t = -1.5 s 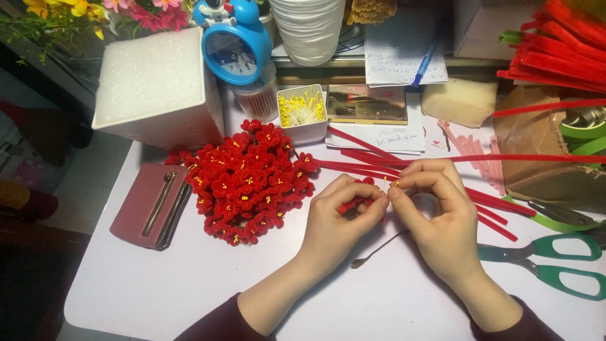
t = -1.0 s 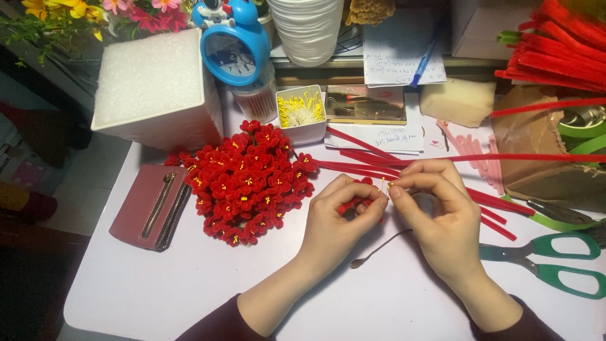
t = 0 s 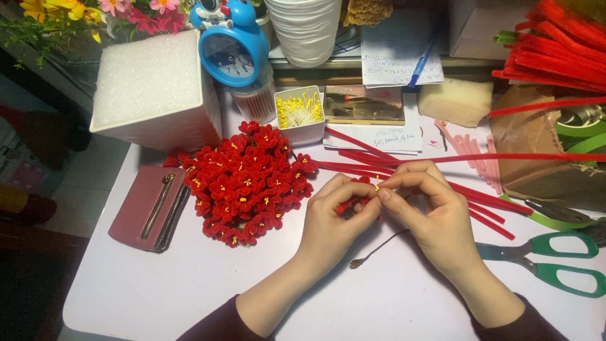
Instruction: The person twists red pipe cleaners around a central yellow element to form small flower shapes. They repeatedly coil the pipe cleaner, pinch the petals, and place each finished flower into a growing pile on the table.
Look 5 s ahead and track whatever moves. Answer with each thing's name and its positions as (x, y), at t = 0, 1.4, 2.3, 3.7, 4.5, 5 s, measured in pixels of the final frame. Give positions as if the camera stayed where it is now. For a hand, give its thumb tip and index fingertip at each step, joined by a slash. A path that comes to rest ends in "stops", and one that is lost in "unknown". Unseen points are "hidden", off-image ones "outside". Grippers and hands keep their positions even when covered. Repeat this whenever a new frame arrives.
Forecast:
red pipe cleaner flower: (352, 201) (371, 203) (377, 211) (354, 195) (372, 191) (380, 190)
small bunch of yellow stamens: (378, 187) (383, 193) (399, 184) (395, 193) (379, 194) (390, 193)
left hand: (379, 201)/(379, 203) (373, 192)/(383, 190) (382, 201)/(389, 206) (375, 197)/(372, 196) (382, 211)/(367, 161) (382, 211)/(378, 167)

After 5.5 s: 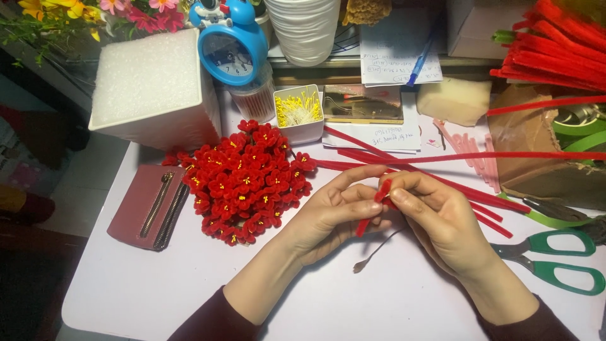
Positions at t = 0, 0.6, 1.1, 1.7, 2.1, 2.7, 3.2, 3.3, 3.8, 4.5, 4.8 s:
small bunch of yellow stamens: (391, 191) (394, 191) (398, 196) (380, 191) (377, 196) (378, 198) (399, 191) (398, 194) hidden hidden hidden
left hand: (381, 207)/(384, 170) (372, 189)/(368, 181) (379, 217)/(377, 187) (383, 210)/(371, 186) (389, 215)/(370, 193) (381, 211)/(375, 204) (374, 199)/(363, 187) (374, 199)/(362, 186) (375, 201)/(374, 185) (374, 193)/(374, 180) (380, 197)/(383, 186)
right hand: (395, 192)/(387, 193) (390, 195)/(385, 192) (393, 199)/(390, 201) (392, 197)/(388, 189) (388, 201)/(384, 192) (390, 202)/(385, 198) (391, 190)/(391, 192) (392, 192)/(392, 194) (383, 195)/(387, 194) (382, 195)/(386, 190) (386, 197)/(396, 172)

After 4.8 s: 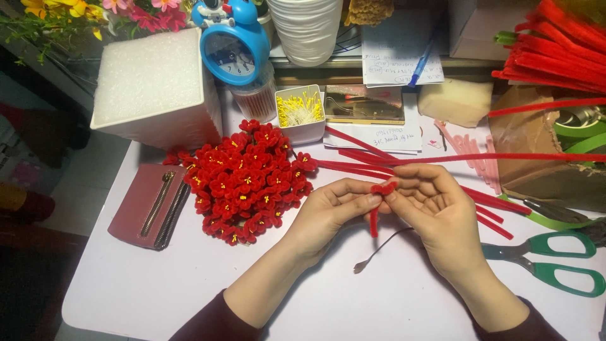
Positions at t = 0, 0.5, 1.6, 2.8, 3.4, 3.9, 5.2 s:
small bunch of yellow stamens: hidden hidden (378, 178) (377, 185) (373, 183) (375, 186) (386, 197)
left hand: (380, 197)/(383, 187) (380, 203)/(377, 188) (366, 184)/(364, 187) (369, 190)/(367, 191) (369, 187)/(365, 193) (367, 189)/(366, 195) (376, 202)/(379, 197)
right hand: (386, 198)/(397, 172) (393, 194)/(401, 180) (378, 209)/(374, 201) (377, 217)/(367, 220) (379, 197)/(388, 188) (374, 201)/(380, 198) (394, 199)/(395, 190)

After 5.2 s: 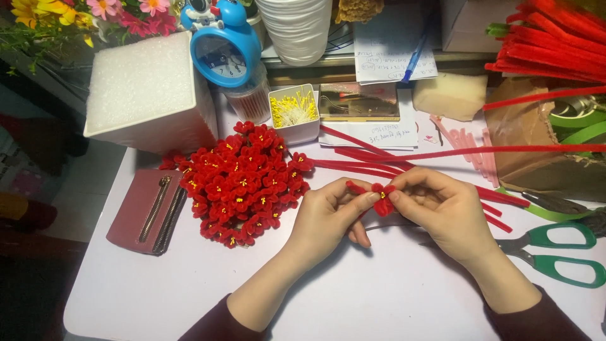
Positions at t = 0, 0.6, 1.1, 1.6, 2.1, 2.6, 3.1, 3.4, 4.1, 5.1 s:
red pipe cleaner flower: (382, 198) (381, 201) (385, 202) (373, 185) (374, 186) (375, 184) (378, 183) (378, 194) (380, 191) (385, 192)
small bunch of yellow stamens: (383, 194) (385, 197) (386, 200) (373, 182) (374, 187) hidden hidden hidden hidden (393, 190)
left hand: (372, 200)/(375, 195) (371, 203)/(376, 197) (369, 198)/(374, 193) (359, 186)/(362, 181) (359, 187)/(365, 182) (365, 188)/(365, 195) (368, 188)/(372, 198) (370, 193)/(371, 200) (368, 194)/(369, 193) (374, 190)/(375, 198)
right hand: (390, 197)/(391, 187) (386, 197)/(380, 182) (401, 189)/(381, 185) (367, 208)/(379, 187) (383, 196)/(386, 190) (373, 200)/(385, 192) (378, 198)/(385, 194) (371, 210)/(372, 182) (383, 200)/(388, 191) (392, 196)/(395, 193)

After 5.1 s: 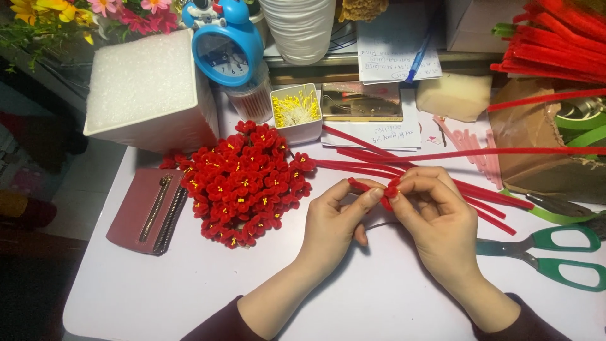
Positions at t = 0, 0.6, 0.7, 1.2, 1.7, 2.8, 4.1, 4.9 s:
left hand: (377, 191)/(379, 199) (373, 190)/(376, 190) (371, 191)/(373, 195) (374, 191)/(375, 197) (373, 192)/(373, 198) (382, 200)/(376, 193) (380, 196)/(376, 195) (387, 201)/(382, 201)
right hand: (395, 197)/(398, 193) (391, 202)/(401, 179) (386, 210)/(389, 173) (387, 202)/(389, 185) (390, 198)/(388, 176) (399, 192)/(395, 178) (397, 194)/(396, 182) (401, 196)/(400, 181)

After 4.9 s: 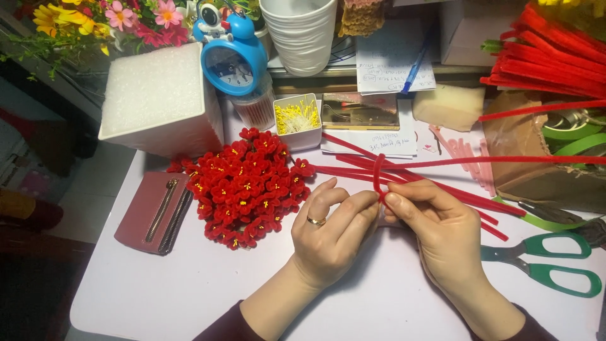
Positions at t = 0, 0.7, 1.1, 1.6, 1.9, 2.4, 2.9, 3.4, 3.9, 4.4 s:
red pipe cleaner flower: (382, 194) (378, 198) (384, 210) (389, 212) (374, 197) (380, 196) (375, 211) (386, 210) (378, 196) (379, 199)
left hand: (376, 205)/(374, 205) (376, 202)/(363, 215) (368, 209)/(376, 203) (385, 211)/(382, 205) (374, 203)/(375, 202) (375, 204)/(382, 198) (373, 207)/(372, 206) (377, 213)/(381, 207) (375, 204)/(374, 197) (374, 205)/(375, 203)
right hand: (394, 201)/(393, 188) (387, 206)/(385, 198) (393, 204)/(385, 196) (398, 201)/(387, 197) (382, 214)/(382, 200) (393, 201)/(388, 191) (385, 206)/(383, 196) (397, 201)/(387, 196) (381, 212)/(385, 202) (388, 199)/(384, 195)

